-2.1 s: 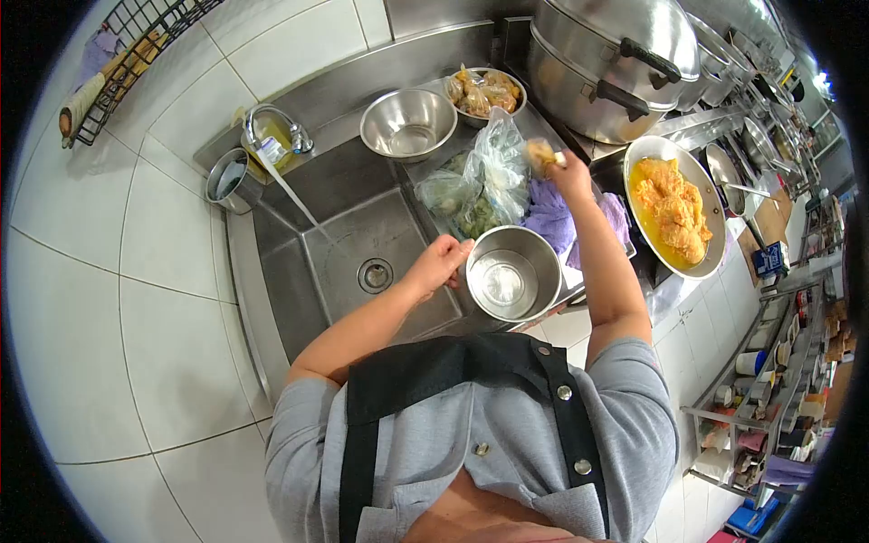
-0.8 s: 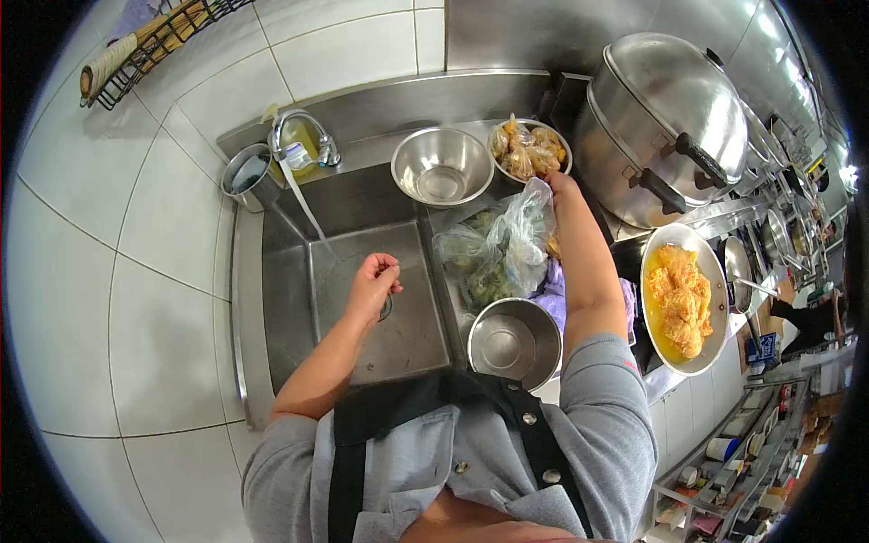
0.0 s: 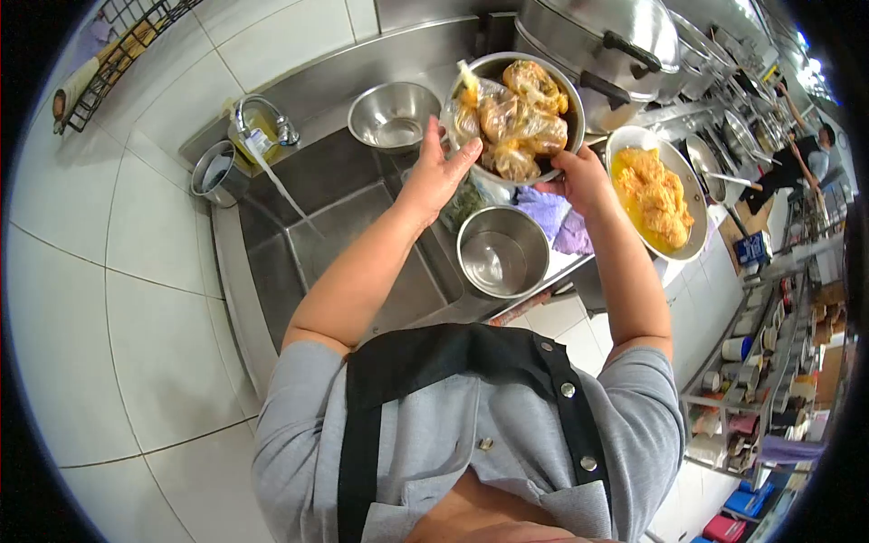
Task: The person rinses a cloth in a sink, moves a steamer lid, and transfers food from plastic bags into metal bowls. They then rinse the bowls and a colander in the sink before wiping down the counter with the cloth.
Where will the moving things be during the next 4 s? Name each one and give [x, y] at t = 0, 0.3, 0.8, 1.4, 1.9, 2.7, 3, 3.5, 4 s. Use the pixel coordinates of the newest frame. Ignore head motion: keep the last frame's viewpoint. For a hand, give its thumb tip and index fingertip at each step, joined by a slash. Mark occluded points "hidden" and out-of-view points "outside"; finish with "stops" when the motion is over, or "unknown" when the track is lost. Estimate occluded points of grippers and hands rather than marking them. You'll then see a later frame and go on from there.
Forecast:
perforated steel colander: [516, 119] [527, 178] [526, 190] [542, 169] [400, 156] [307, 205] [309, 198] [306, 207] [283, 195]
bunch of plastic-wrapped chicken pieces: [511, 119] [520, 178] [519, 218] [504, 246] stops
left hand: [475, 140]/[438, 117] [485, 194]/[462, 169] [490, 214]/[467, 176] [484, 201]/[467, 156] [348, 175]/[337, 145] [283, 224]/[273, 205] [281, 214]/[269, 192] [276, 218]/[269, 193] [261, 204]/[277, 180]
right hand: [555, 156]/[548, 136] [560, 219]/[562, 188] [563, 241]/[586, 190] [583, 199]/[584, 172] [459, 164]/[454, 146] [275, 181]/[277, 184] [272, 183]/[272, 185] [289, 196]/[290, 195] [399, 311]/[396, 311]

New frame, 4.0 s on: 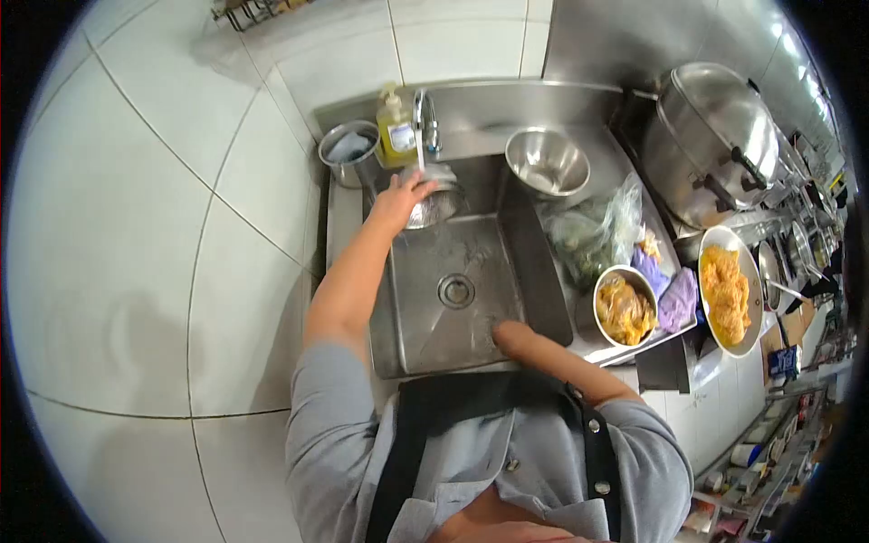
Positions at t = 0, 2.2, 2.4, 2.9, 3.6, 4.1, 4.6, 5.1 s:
small knotted plastic bag of food: [649, 246] [649, 246] [649, 246] [643, 235] [698, 232] [652, 284] [656, 296] [718, 287]
left hand: [406, 198]/[432, 182] [442, 197]/[436, 202] [471, 244]/[456, 230] [506, 273]/[503, 265] [512, 284]/[510, 278] [644, 284]/[634, 249] [641, 295]/[639, 260] [516, 189]/[510, 176]
right hand: [501, 343]/[497, 341] outside [596, 531]/[598, 529] [651, 240]/[658, 237] [720, 200]/[714, 207] [672, 246]/[660, 249] [640, 308]/[655, 277] [723, 283]/[719, 261]

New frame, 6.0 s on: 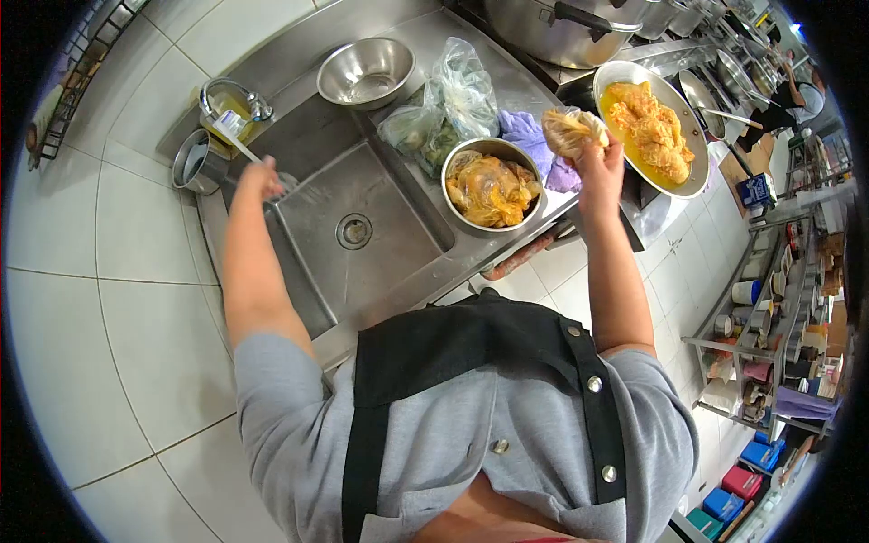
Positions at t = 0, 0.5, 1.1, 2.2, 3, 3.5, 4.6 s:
small knotted plastic bag of food: [572, 133] [554, 177] [554, 177] [554, 177] [507, 138] [515, 138] [695, 392]
round steel pot: [492, 186] [486, 185] [492, 186] [494, 188] [499, 192] [499, 192] [622, 218]
bunch of plastic-wrapped chicken pieces: [492, 189] [479, 188] [498, 168] [496, 192] [499, 195] [499, 195] [629, 212]
left hand: [272, 159]/[272, 174] [446, 189]/[439, 182] [454, 192]/[447, 167] [454, 196]/[450, 192] [257, 114]/[256, 114] [290, 116]/[268, 114] [610, 224]/[608, 206]
right hand: [585, 140]/[594, 128] [501, 200]/[499, 163] [522, 124]/[521, 113] [550, 183]/[556, 172] [544, 185]/[550, 168] [546, 186]/[551, 169] [654, 373]/[659, 371]

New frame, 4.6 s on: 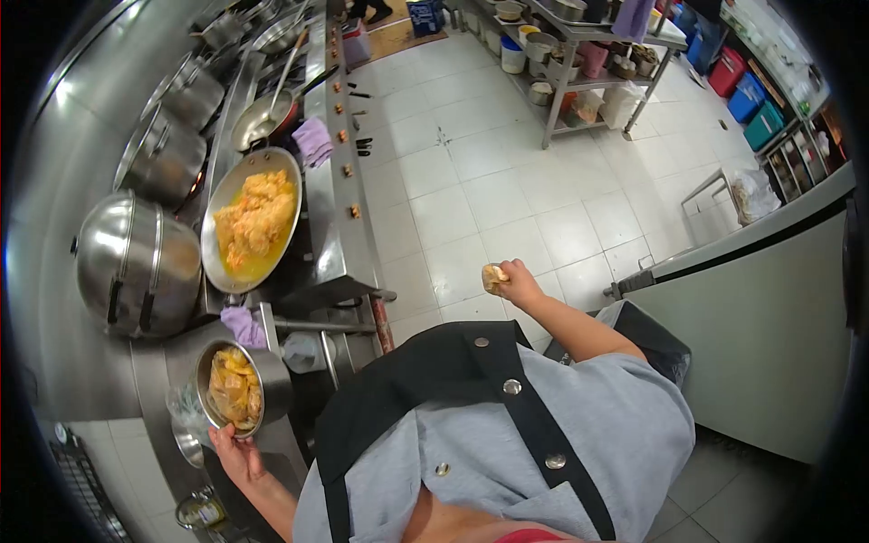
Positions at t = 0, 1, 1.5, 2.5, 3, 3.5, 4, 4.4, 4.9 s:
small knotted plastic bag of food: [494, 278] [640, 202] [673, 183] [724, 128] [715, 95] [707, 71] [676, 48] outside outside
round steel pot: [242, 387] [568, 108] [634, 80] [692, 43] [664, 17] stops
bunch of plastic-wrapped chicken pieces: [234, 387] [570, 103] [637, 76] [695, 41] [669, 15] stops
left hand: [228, 424]/[219, 420] [552, 89]/[545, 81] [626, 59]/[621, 53] [689, 32]/[685, 27] [669, 15]/[666, 13] stops
right hand: [494, 282]/[497, 271] [621, 269]/[626, 274] [668, 192]/[674, 196] [723, 133]/[726, 136] [734, 124]/[737, 129] [709, 73]/[707, 72] [681, 44]/[678, 43] outside [620, 18]/[618, 18]

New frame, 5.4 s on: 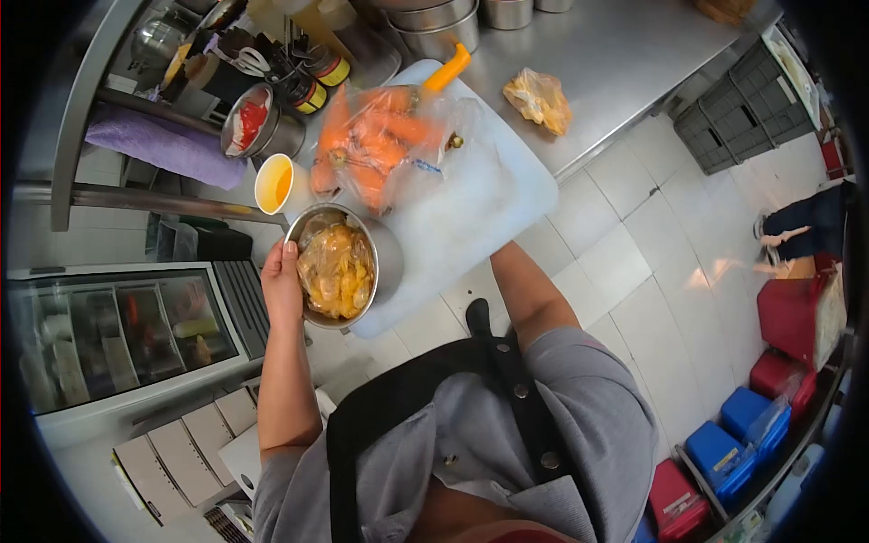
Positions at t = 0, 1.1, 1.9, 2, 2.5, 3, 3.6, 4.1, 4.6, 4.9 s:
round steel pot: [341, 265] [337, 263] [332, 264] [332, 264] [326, 286] stops
deep steel pot: hidden [599, 269] [478, 177] stops
bunch of bagged yellow chicken: hidden [590, 261] [469, 187] [469, 187] [475, 181] [481, 138] [354, 173] [332, 244] [334, 248] [334, 240]
left hand: [290, 243]/[298, 235] [290, 241]/[300, 230] [287, 245]/[295, 245] [287, 245]/[295, 245] [275, 264]/[267, 256] [325, 293]/[314, 275] [246, 293]/[247, 265] [293, 302]/[266, 274] [302, 297]/[279, 278] [298, 302]/[277, 288]
right hand: [474, 199]/[478, 197] [640, 296]/[656, 303] [498, 211]/[432, 173] [497, 213]/[426, 178] [473, 190]/[433, 172] [477, 134]/[455, 108] [307, 193]/[275, 159] [298, 262]/[274, 247] [276, 282]/[266, 253] [267, 226]/[276, 214]

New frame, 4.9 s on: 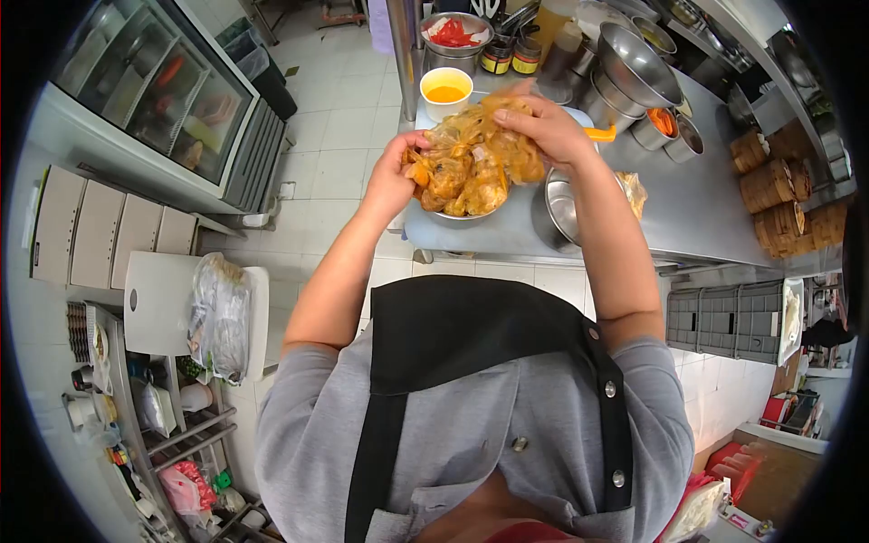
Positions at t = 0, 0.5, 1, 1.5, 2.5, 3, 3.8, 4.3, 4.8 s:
small knotted plastic bag of food: [631, 194] [631, 194] [631, 194] [631, 194] [626, 186] [675, 180] [563, 206] [575, 212] [575, 212]
round steel pot: [462, 185] [462, 185] [462, 185] [462, 185] [462, 185] [463, 174] [456, 175] [456, 191] [509, 336]
bunch of bagged yellow chicken: [474, 159] [490, 147] [464, 150] [463, 165] [457, 166] [456, 168] [459, 171] [456, 186] [497, 325]
left hand: [422, 171]/[427, 147] [455, 181]/[461, 135] [427, 149]/[430, 123] [460, 124]/[461, 111] [363, 172]/[368, 169] [409, 176]/[410, 166] [412, 171]/[419, 145] [409, 193]/[419, 157] [466, 338]/[474, 297]
right hand: [503, 110]/[492, 109] [513, 86]/[497, 92] [441, 176]/[450, 139] [473, 188]/[493, 118] [627, 200]/[638, 175] [688, 188]/[688, 174] [559, 181]/[557, 164] [511, 204]/[511, 186] [548, 347]/[546, 326]

